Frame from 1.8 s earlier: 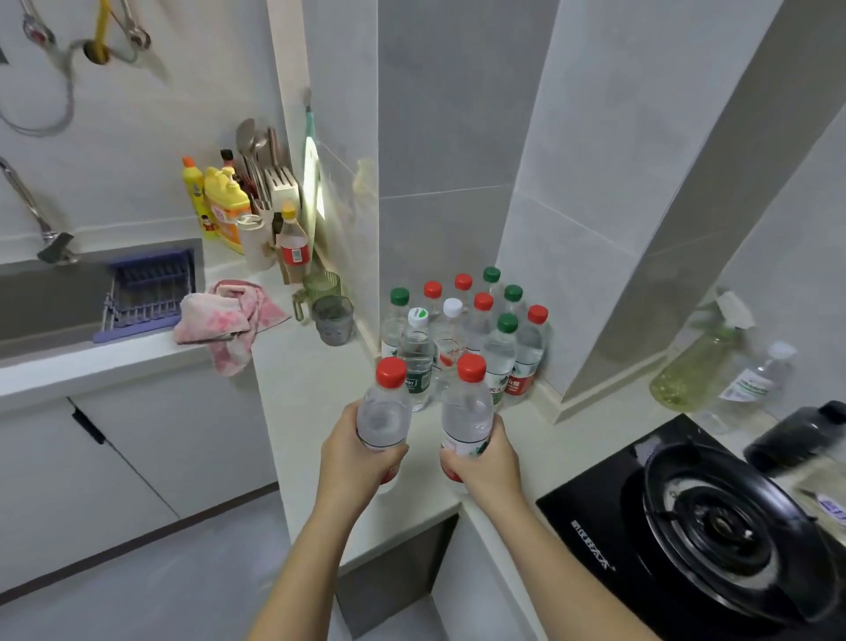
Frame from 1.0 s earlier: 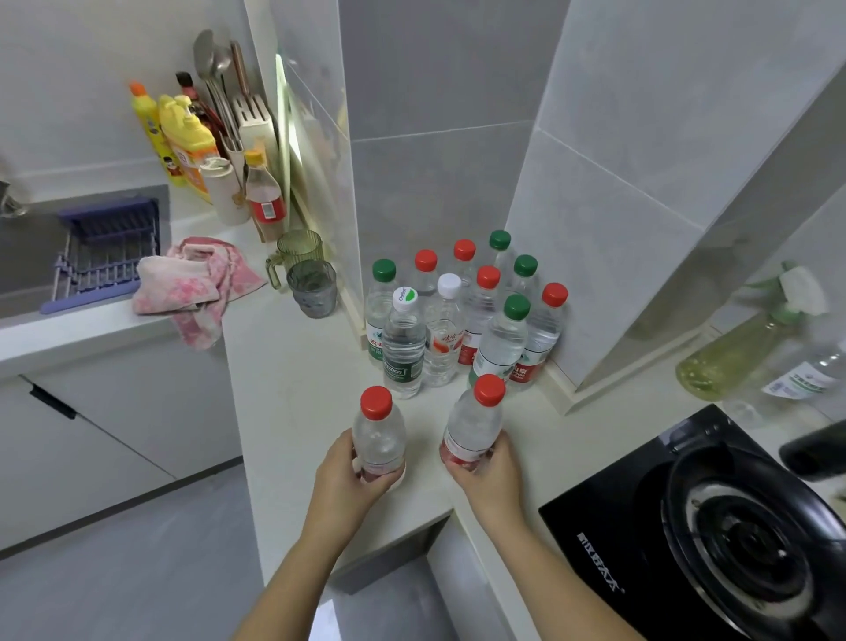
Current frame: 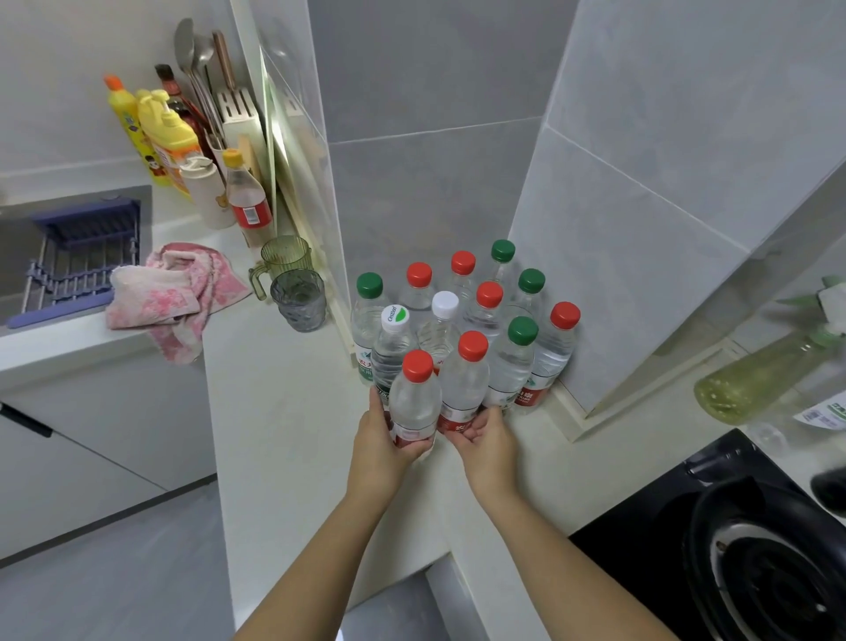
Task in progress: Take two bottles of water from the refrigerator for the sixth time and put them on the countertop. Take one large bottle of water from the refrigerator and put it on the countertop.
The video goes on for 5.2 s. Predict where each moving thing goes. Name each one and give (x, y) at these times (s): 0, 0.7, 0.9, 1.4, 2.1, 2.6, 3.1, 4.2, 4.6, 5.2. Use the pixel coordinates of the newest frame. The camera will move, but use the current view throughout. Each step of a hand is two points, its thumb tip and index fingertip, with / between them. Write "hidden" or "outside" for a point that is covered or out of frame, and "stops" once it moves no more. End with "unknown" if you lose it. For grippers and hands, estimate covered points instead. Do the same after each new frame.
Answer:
left hand: (433, 439)/(400, 385) (417, 453)/(359, 363) (417, 452)/(360, 364) (417, 452)/(360, 363) (350, 631)/(236, 544) unknown
right hand: (441, 431)/(472, 430) (435, 434)/(516, 410) (433, 432)/(514, 411) (446, 440)/(510, 412) (437, 608)/(489, 502) outside unknown

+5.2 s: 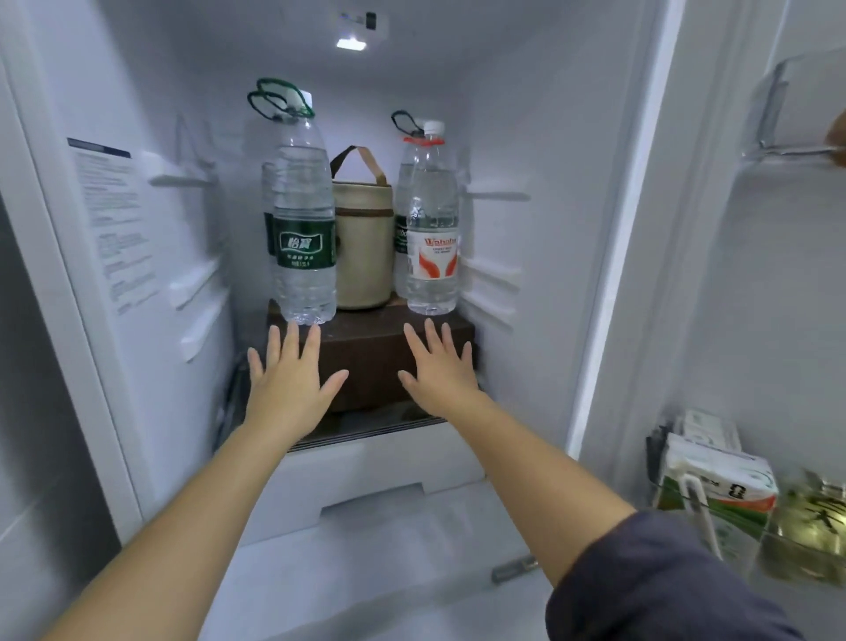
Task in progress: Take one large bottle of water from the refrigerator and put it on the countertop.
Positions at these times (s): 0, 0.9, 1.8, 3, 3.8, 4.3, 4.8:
large green-label water bottle: (304, 219) (305, 218) (319, 223) (379, 235) (475, 261) (549, 306) (578, 422)
left hand: (343, 363)/(312, 321) (337, 274)/(281, 256) (353, 293)/(298, 264) (373, 325)/(339, 259) (360, 311)/(356, 292) (347, 341)/(406, 323) (386, 375)/(412, 363)
right hand: (402, 369)/(411, 321) (419, 369)/(402, 317) (415, 361)/(402, 321) (387, 125)/(399, 136) (591, 146)/(577, 142) (721, 145)/(693, 137) (817, 344)/(803, 348)

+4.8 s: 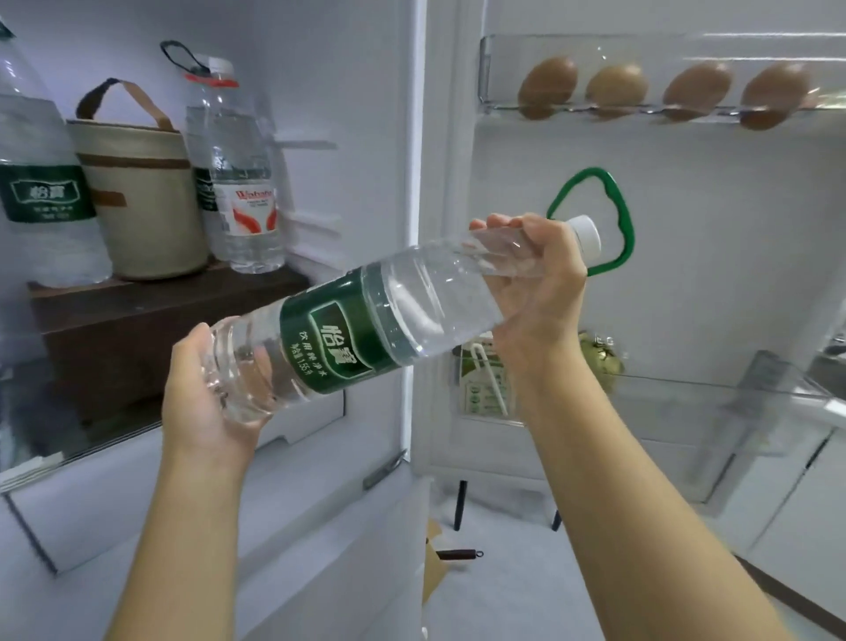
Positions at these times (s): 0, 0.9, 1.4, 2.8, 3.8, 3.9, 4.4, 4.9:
large green-label water bottle: (390, 312) outside outside outside outside outside outside outside
left hand: (218, 321)/(245, 309) (788, 535)/outside outside outside outside outside outside outside
right hand: (512, 228)/(502, 229) outside unknown

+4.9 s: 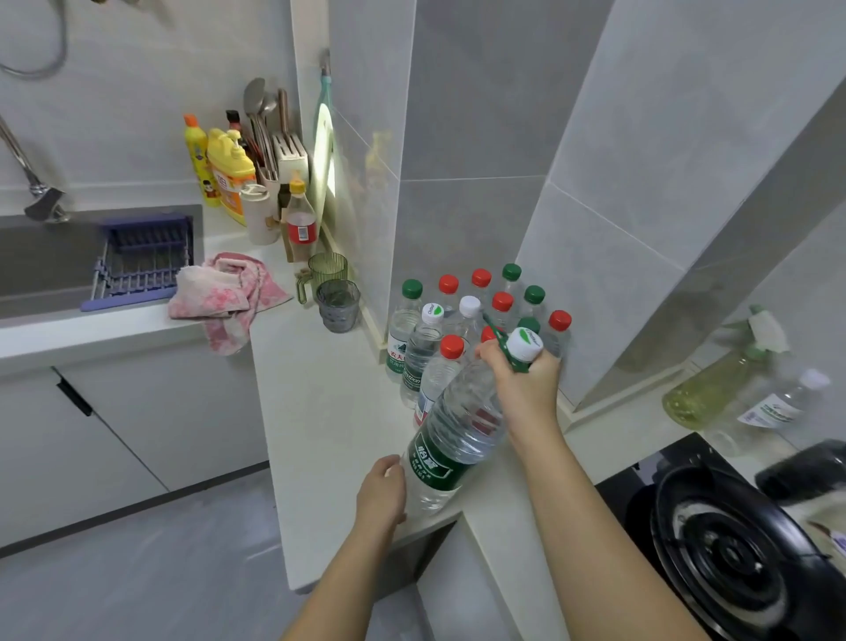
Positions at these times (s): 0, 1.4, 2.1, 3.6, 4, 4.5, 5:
large green-label water bottle: (463, 426) (548, 388) (575, 375) stops
left hand: (392, 466)/(402, 458) (528, 454)/(499, 417) (547, 441)/(518, 408) (401, 342)/(390, 334) (401, 352)/(402, 349) (414, 404)/(402, 354) (421, 434)/(397, 374)
right hand: (479, 346)/(487, 346) (552, 326)/(563, 324) (583, 313)/(593, 308) (499, 384)/(527, 387) (498, 383)/(524, 389) (472, 421)/(510, 406) (496, 445)/(521, 437)

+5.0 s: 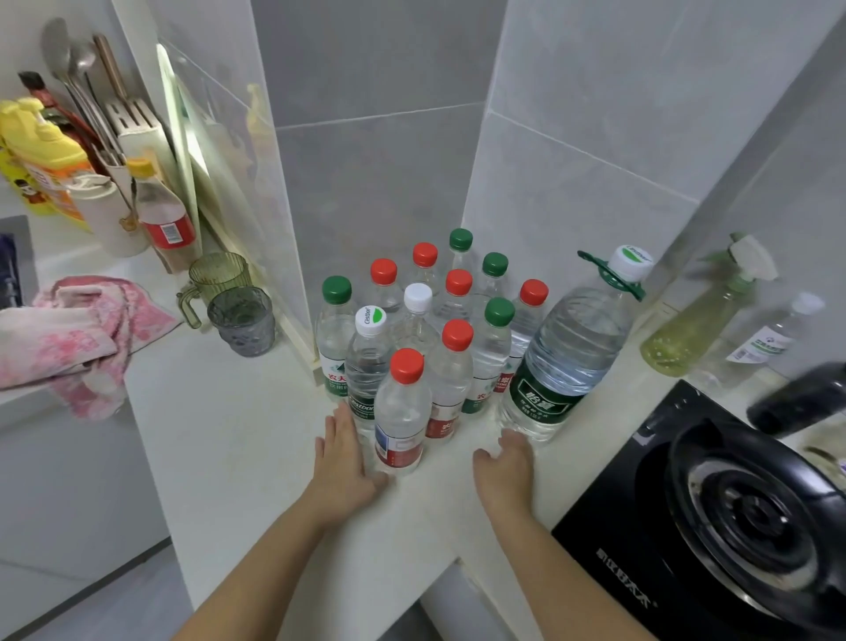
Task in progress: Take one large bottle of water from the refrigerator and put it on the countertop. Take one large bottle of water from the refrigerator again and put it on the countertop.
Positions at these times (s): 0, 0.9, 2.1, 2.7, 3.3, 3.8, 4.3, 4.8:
left hand: (389, 469)/(342, 398) (409, 496)/(333, 436) unknown
right hand: (482, 456)/(507, 436) (515, 484)/(545, 442) unknown

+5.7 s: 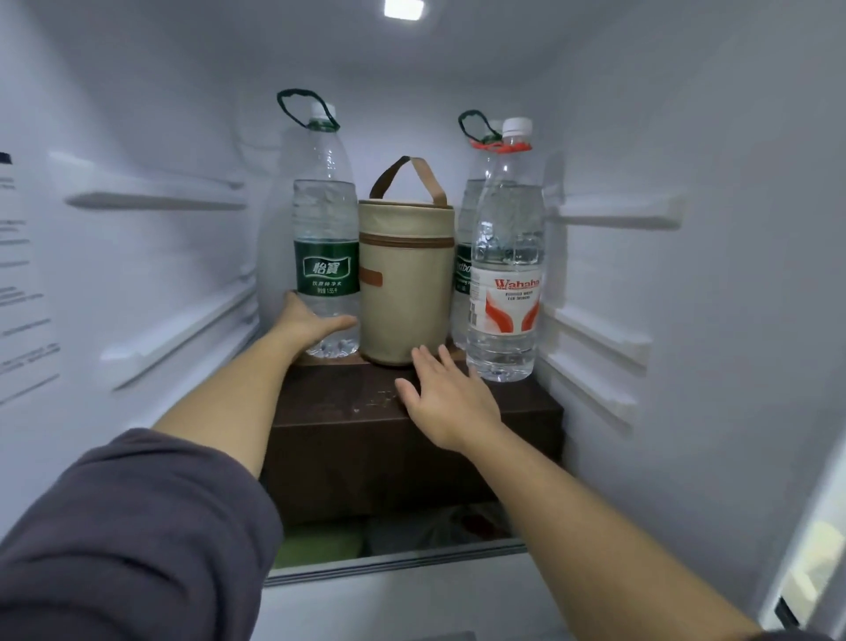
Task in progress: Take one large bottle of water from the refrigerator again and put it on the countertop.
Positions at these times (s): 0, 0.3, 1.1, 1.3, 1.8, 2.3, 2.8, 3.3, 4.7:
large green-label water bottle: (325, 238) (321, 243) (326, 253) (327, 255) (350, 255) (405, 265) (423, 270) (536, 325) hidden
left hand: (356, 323)/(309, 297) (355, 331)/(314, 308) (360, 365)/(309, 342) (362, 368)/(309, 343) (371, 377)/(312, 326) (387, 397)/(336, 317) (381, 401)/(298, 325) (319, 378)/(393, 359) unknown
right hand: (400, 376)/(413, 342) (401, 375)/(415, 342) (415, 347)/(427, 317) (385, 219)/(422, 208) (325, 167)/(384, 156) (433, 124)/(444, 139) (501, 104)/(508, 102) unknown

